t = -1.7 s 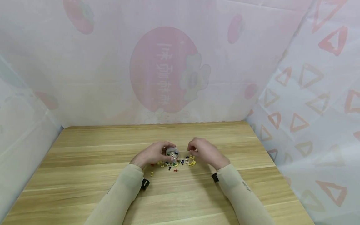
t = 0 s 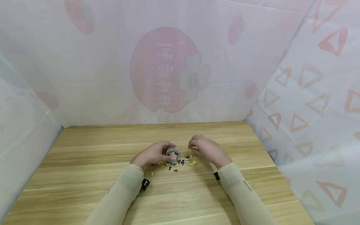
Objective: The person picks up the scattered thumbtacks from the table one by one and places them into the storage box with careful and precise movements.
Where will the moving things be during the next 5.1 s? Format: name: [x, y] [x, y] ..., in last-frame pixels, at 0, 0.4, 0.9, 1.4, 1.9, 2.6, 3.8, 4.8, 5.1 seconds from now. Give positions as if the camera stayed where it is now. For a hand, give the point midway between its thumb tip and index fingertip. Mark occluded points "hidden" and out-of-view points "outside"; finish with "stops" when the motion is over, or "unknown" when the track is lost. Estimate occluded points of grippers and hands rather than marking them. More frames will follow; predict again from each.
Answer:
yellow thumbtack: [190, 149] [183, 148] [176, 152] hidden hidden hidden hidden hidden hidden
yellow thumbtack: [191, 156] [191, 156] hidden hidden hidden [190, 156] [190, 154] [178, 153] hidden
right hand: [186, 149] [178, 149] [173, 152] [173, 153] [181, 154] [187, 157] [186, 156] [173, 154] [176, 153]

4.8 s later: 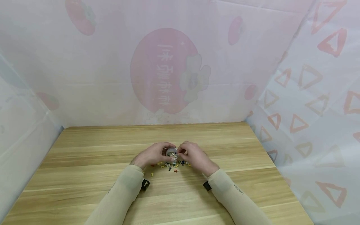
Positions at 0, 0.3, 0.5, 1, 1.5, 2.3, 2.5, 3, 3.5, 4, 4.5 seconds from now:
black thumbtack: [187, 158] [187, 158] [187, 158] [187, 158] [187, 158] [181, 152] [179, 152] hidden hidden hidden hidden
right hand: [173, 155] [176, 154] [180, 150] [184, 153] [183, 158] [178, 153] [176, 154] [173, 155] [177, 154] [184, 157] [192, 160]

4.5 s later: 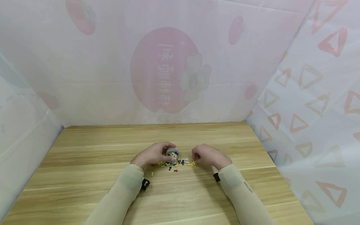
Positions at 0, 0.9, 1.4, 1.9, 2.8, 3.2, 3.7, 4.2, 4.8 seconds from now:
yellow thumbtack: [193, 162] [194, 160] [189, 151] [179, 148] hidden hidden hidden hidden hidden
white thumbtack: hidden hidden hidden hidden hidden [195, 159] [194, 157] [189, 152] [178, 151]
right hand: [192, 160] [192, 159] [185, 151] [174, 150] [180, 150] [189, 153] [190, 158] [184, 153] [174, 153]

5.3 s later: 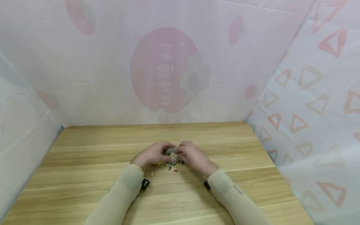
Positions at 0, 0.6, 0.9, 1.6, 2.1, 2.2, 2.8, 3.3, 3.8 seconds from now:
yellow thumbtack: [194, 164] [194, 164] [194, 164] [193, 162] [192, 158] [192, 156] [182, 150] [177, 152] hidden
right hand: [172, 155] [183, 156] [189, 159] [190, 161] [190, 159] [189, 157] [177, 152] [173, 153] [173, 153]

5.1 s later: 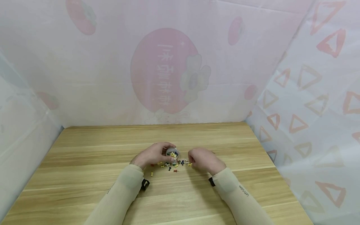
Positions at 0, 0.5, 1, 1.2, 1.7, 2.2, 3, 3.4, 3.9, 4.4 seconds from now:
yellow thumbtack: [190, 164] [190, 163] [186, 156] [183, 155] [177, 153] hidden hidden hidden hidden hidden
right hand: [188, 164] [187, 162] [182, 156] [179, 155] [172, 154] [173, 154] [185, 161] [185, 164] [184, 165] [181, 159]

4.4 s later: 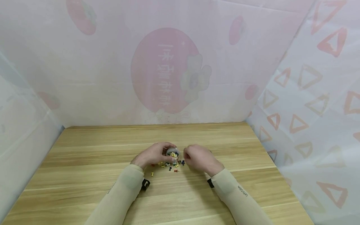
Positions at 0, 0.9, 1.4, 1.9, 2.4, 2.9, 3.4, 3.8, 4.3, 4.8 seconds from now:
yellow thumbtack: [184, 157] [177, 152] hidden hidden hidden hidden hidden hidden hidden hidden
white thumbtack: [186, 161] [186, 161] [186, 161] [186, 161] [186, 161] [186, 159] [185, 156] [180, 151] [176, 153] hidden
right hand: [182, 159] [172, 153] [172, 153] [179, 155] [182, 159] [183, 158] [182, 156] [175, 152] [171, 154] [175, 154]

